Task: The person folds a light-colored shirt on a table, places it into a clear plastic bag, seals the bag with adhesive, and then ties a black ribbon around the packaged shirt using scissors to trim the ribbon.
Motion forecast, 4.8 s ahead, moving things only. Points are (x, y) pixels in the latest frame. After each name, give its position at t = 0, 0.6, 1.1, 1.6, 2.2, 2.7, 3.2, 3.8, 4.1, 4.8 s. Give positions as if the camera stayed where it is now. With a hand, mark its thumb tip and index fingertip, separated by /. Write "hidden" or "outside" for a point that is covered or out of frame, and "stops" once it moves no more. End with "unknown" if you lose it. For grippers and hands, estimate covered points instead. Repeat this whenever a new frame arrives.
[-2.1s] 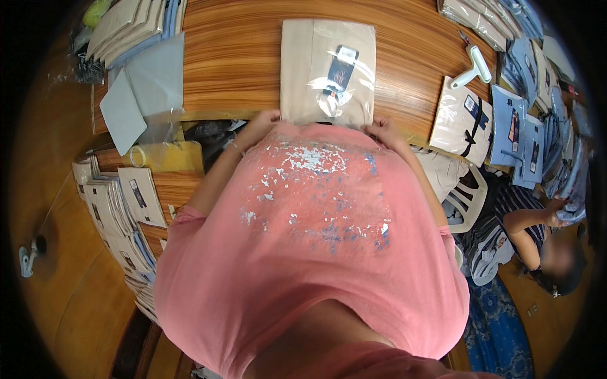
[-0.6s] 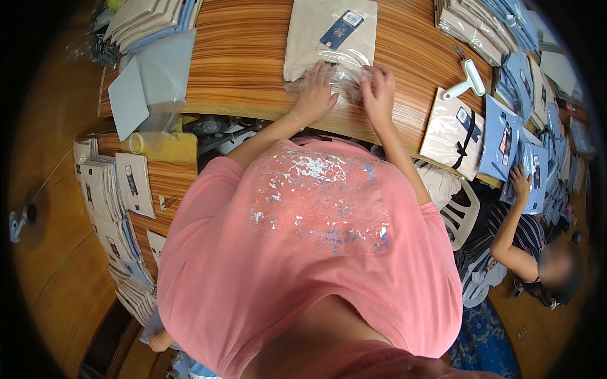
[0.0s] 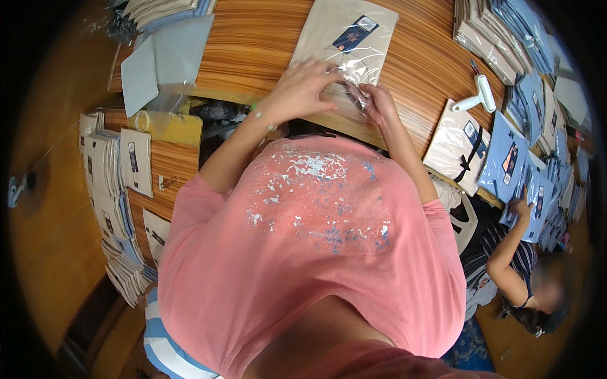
beige shirt in clear plastic bag: (345, 47) (360, 33) (358, 26) (356, 28) (358, 27) (358, 35) (355, 46) stops
left hand: (328, 108)/(338, 73) (339, 43)/(348, 45) (345, 74)/(339, 73) (342, 89)/(348, 80) (353, 87)/(350, 62) (337, 60)/(341, 49) (360, 81)/(379, 72) stops
right hand: (362, 84)/(359, 77) (368, 67)/(376, 61) (363, 75)/(364, 69) (359, 68)/(357, 54) (358, 59)/(354, 42) (341, 85)/(342, 70) (320, 89)/(320, 84) (366, 102)/(365, 96) (364, 107)/(364, 103) (360, 126)/(360, 116)

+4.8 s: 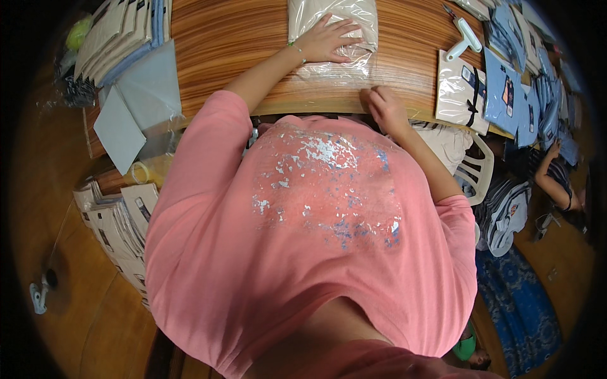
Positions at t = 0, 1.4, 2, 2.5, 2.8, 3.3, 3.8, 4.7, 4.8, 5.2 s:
beige shirt in clear plastic bag: (333, 24) (332, 9) (331, 10) (330, 6) (331, 4) (327, 5) (328, 5) outside outside (333, 10)
left hand: (349, 58)/(364, 40) (288, 46)/(297, 41) (293, 58)/(295, 50) (286, 22)/(286, 23) (288, 17)/(285, 20) (290, 20)/(285, 10) (289, 26)/(288, 8) outside outside outside
right hand: (369, 102)/(366, 92) (381, 59)/(376, 53) (376, 66)/(374, 59) (375, 20)/(372, 25) (375, 17)/(373, 20) (369, 20)/(374, 23) (369, 23)/(369, 13) outside outside outside

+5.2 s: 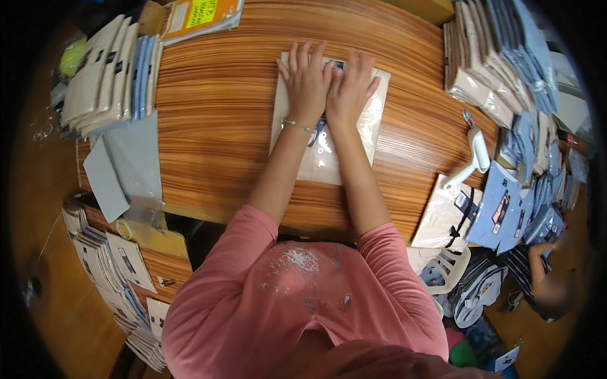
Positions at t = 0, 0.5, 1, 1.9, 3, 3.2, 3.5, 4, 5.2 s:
beige shirt in clear plastic bag: (329, 118) (327, 101) (323, 106) (325, 128) (318, 202) (315, 194) (317, 181) (315, 185) (302, 181)
left hand: (335, 61)/(325, 42) (333, 64)/(333, 53) (336, 68)/(335, 55) (333, 89)/(321, 59) (284, 126)/(292, 106) (267, 158)/(283, 154) (273, 150)/(287, 149) (283, 155)/(295, 153) (197, 158)/(198, 158)
right hand: (341, 66)/(355, 49) (337, 70)/(341, 54) (338, 69)/(342, 57) (339, 94)/(354, 73) (392, 141)/(374, 132) (351, 187)/(343, 172) (409, 188)/(414, 176) (432, 198)/(453, 191) (286, 153)/(283, 127)

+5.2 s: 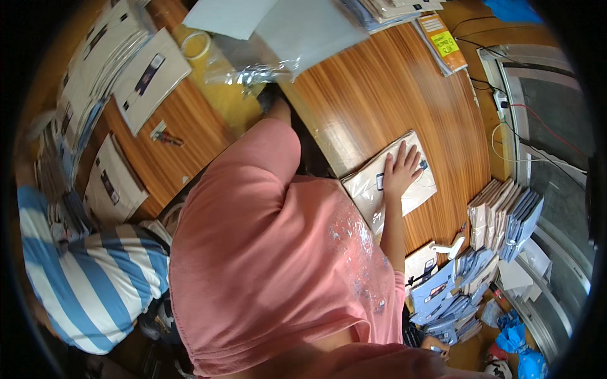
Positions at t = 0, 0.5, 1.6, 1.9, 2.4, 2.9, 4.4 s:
black ribbon: hidden hidden hidden hidden (273, 93) (276, 104) (427, 133)
thin white strip: hidden hidden (266, 113) (287, 120) (292, 115) (300, 126) hidden
left hand: (291, 74)/(290, 75) (294, 79)/(293, 85) (269, 131)/(273, 141) (292, 147)/(295, 157) (282, 104)/(280, 97) (281, 113)/(281, 111) (404, 83)/(389, 80)

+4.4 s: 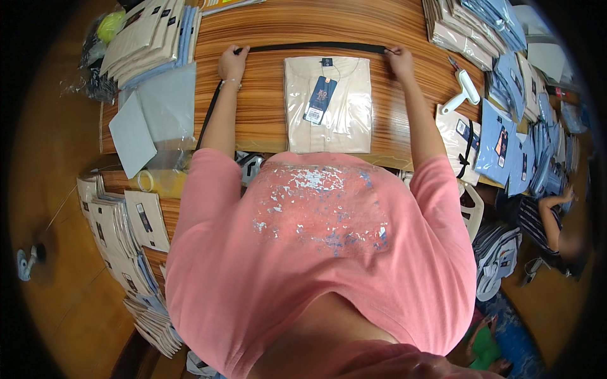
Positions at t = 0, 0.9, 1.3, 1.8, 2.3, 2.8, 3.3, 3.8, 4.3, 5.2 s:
black ribbon: (308, 45) (336, 39) (263, 80) (213, 106) (209, 110) (208, 126) (214, 126) (215, 130) (219, 132) (220, 135)
small red-handled scissors: (453, 63) (453, 63) hidden hidden hidden (373, 35) (317, 108) (319, 111) (319, 116) (321, 117)
left hand: (246, 50)/(239, 61) (338, 42)/(335, 28) (271, 55)/(264, 51) (252, 114)/(256, 105) (273, 97)/(272, 81) (291, 100)/(288, 70) (303, 116)/(310, 87) (303, 118)/(311, 88) (308, 120)/(321, 91) (309, 122)/(322, 91)
right hand: (383, 51)/(387, 51) (361, 31)/(361, 30) (432, 51)/(436, 49) (426, 51)/(425, 45) (445, 51)/(445, 44) (382, 36)/(377, 44) (314, 101)/(312, 110) (317, 103)/(319, 111) (311, 104)/(324, 114) (313, 107)/(327, 116)

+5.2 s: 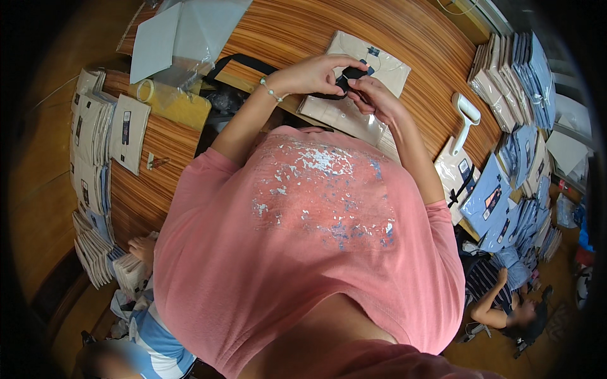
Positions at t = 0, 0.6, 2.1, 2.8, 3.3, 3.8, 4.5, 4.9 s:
black ribbon: (251, 62) (250, 62) (305, 100) (347, 69) (364, 27) (305, 65) (292, 72) (294, 73)
small red-handled scissors: (357, 89) (358, 89) (462, 111) (462, 111) (462, 111) (462, 111) (457, 106) (434, 93)
left hand: (340, 91)/(366, 70) (340, 92)/(364, 67) (316, 92)/(338, 58) (324, 88)/(326, 83) (315, 6)/(308, 7) (279, 67)/(272, 65) (260, 68)/(257, 64) (259, 73)/(269, 72)
right hand: (350, 80)/(358, 94) (352, 78)/(354, 89) (363, 75)/(356, 63) (417, 57)/(403, 61) (425, 66)/(428, 73) (411, 104)/(415, 117) (458, 105)/(464, 105) (441, 84)/(441, 78)

